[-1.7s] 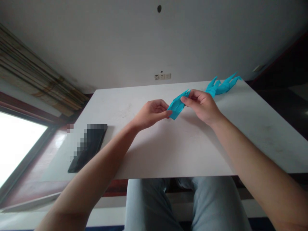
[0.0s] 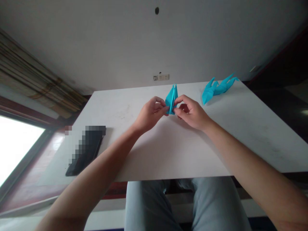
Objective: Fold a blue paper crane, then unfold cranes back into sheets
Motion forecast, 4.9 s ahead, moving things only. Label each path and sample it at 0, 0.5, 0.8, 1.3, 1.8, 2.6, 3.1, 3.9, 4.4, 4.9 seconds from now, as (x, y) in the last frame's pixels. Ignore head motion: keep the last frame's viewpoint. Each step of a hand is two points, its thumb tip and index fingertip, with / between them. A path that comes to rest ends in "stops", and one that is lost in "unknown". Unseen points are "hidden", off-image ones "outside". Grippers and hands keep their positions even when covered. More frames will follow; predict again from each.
blue paper crane: (171, 101) (171, 97) (172, 96) (173, 100) (169, 104) (170, 103) (169, 103) (169, 107) (169, 107) (171, 105)
left hand: (171, 108)/(162, 107) (174, 109)/(166, 107) (170, 107)/(162, 101) (168, 107)/(165, 107) (168, 109)/(162, 109) (172, 106)/(166, 103) (169, 103)/(163, 99) (170, 104)/(165, 104) (169, 106)/(165, 103) (169, 108)/(167, 106)
right hand: (172, 110)/(174, 108) (170, 110)/(172, 103) (171, 109)/(178, 99) (171, 110)/(178, 99) (171, 110)/(173, 104) (171, 110)/(177, 110) (170, 112)/(173, 106) (169, 114)/(170, 111) (169, 113)/(170, 109) (170, 111)/(173, 106)

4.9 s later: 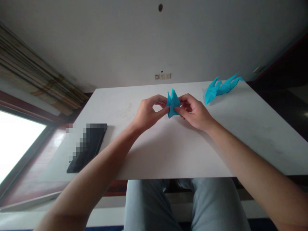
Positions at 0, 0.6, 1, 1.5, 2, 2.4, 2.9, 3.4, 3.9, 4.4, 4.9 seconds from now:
blue paper crane: (173, 104) (175, 100) (173, 101) (175, 104) (173, 99) (174, 98) (174, 97) (177, 97) (174, 101) stops
left hand: (171, 107)/(169, 105) (175, 111)/(164, 102) (172, 109)/(166, 105) (172, 111)/(168, 107) (174, 107)/(166, 101) (173, 107)/(164, 99) (173, 104)/(164, 98) (177, 109)/(170, 103) (171, 100)/(169, 104) (175, 106)/(165, 94) (175, 107)/(165, 100)
right hand: (172, 110)/(175, 105) (174, 108)/(179, 98) (178, 106)/(179, 100) (175, 107)/(178, 105) (174, 109)/(180, 100) (176, 105)/(182, 100) (176, 108)/(181, 95) (176, 106)/(179, 103) (178, 105)/(176, 107) (175, 108)/(180, 93) (176, 108)/(179, 92)

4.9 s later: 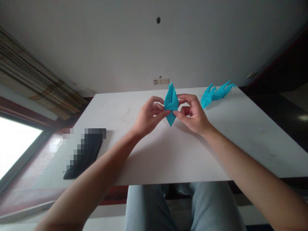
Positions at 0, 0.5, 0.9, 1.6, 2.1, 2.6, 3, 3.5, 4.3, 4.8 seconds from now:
blue paper crane: (171, 105) (172, 107) (172, 110) (174, 108) (171, 110) (171, 116) (172, 116) (173, 115) (173, 118) (173, 121)
left hand: (173, 112)/(163, 106) (171, 114)/(165, 109) (171, 117)/(166, 112) (169, 112)/(166, 109) (172, 112)/(165, 111) (175, 116)/(169, 112) (175, 116)/(168, 113) (175, 116)/(169, 112) (176, 117)/(173, 117) (177, 120)/(173, 120)
right hand: (173, 114)/(176, 98) (175, 113)/(176, 97) (175, 113)/(177, 103) (171, 115)/(170, 113) (170, 114)/(175, 107) (176, 109)/(179, 100) (170, 116)/(174, 113) (170, 126)/(175, 115) (181, 108)/(182, 100) (181, 113)/(184, 104)

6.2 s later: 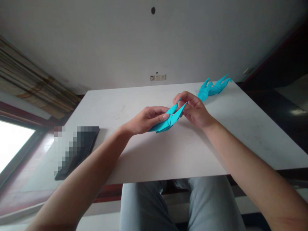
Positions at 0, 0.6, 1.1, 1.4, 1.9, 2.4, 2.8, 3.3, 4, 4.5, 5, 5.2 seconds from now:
blue paper crane: (169, 119) (162, 112) (162, 110) (164, 103) (165, 104) (167, 104) (165, 105) (162, 116) (161, 117) (162, 117) (163, 118) (165, 120)
left hand: (173, 116)/(175, 119) (164, 108)/(165, 107) (163, 106)/(165, 104) (161, 105)/(165, 102) (163, 106)/(166, 105) (163, 106)/(166, 105) (164, 106)/(166, 103) (167, 110)/(168, 107) (168, 109)/(167, 107) (169, 109)/(165, 109) (171, 111)/(165, 110) (172, 112)/(165, 114)
right hand: (179, 106)/(179, 105) (172, 101)/(177, 96) (170, 104)/(173, 100) (170, 105)/(173, 103) (168, 105)/(175, 103) (168, 105)/(176, 104) (168, 107)/(172, 104) (168, 109)/(172, 101) (170, 106)/(175, 102) (170, 107)/(173, 96) (169, 111)/(175, 108) (170, 109)/(175, 109)

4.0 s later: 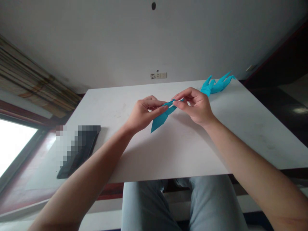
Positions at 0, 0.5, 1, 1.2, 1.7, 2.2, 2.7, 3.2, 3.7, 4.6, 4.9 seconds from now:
blue paper crane: (163, 116) (163, 116) (164, 116) (166, 119) (166, 123) (168, 125) (166, 126) (168, 125) (167, 113) (171, 107) (175, 102)
left hand: (170, 108)/(169, 106) (171, 108)/(167, 107) (172, 109)/(166, 108) (174, 110)/(166, 112) (173, 108)/(167, 106) (172, 107)/(165, 109) (172, 107)/(164, 111) (174, 110)/(166, 111) (168, 101)/(160, 107) (161, 110)/(165, 105) (155, 103)/(156, 91)
right hand: (171, 105)/(176, 100) (171, 105)/(174, 94) (171, 110)/(176, 107) (172, 107)/(176, 107) (170, 110)/(172, 108) (170, 111)/(174, 110) (170, 109)/(175, 111) (169, 109)/(174, 109) (168, 108)/(173, 108) (173, 101)/(177, 108) (177, 97)/(179, 98)

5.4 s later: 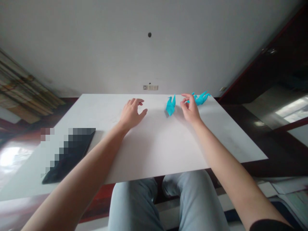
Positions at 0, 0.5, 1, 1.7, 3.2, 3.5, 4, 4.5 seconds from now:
blue paper crane: (170, 107) (170, 107) (170, 107) (170, 107) (210, 105) (210, 113) (207, 111) (182, 100)
left hand: (145, 110)/(144, 103) (147, 112)/(143, 104) (143, 130)/(131, 119) stops
right hand: (178, 101)/(182, 97) (176, 104)/(178, 107) (181, 102)/(182, 108) (238, 114)/(243, 122) (210, 97)/(215, 103) (214, 106)/(216, 107) (208, 109)/(212, 112) (185, 96)/(186, 98)

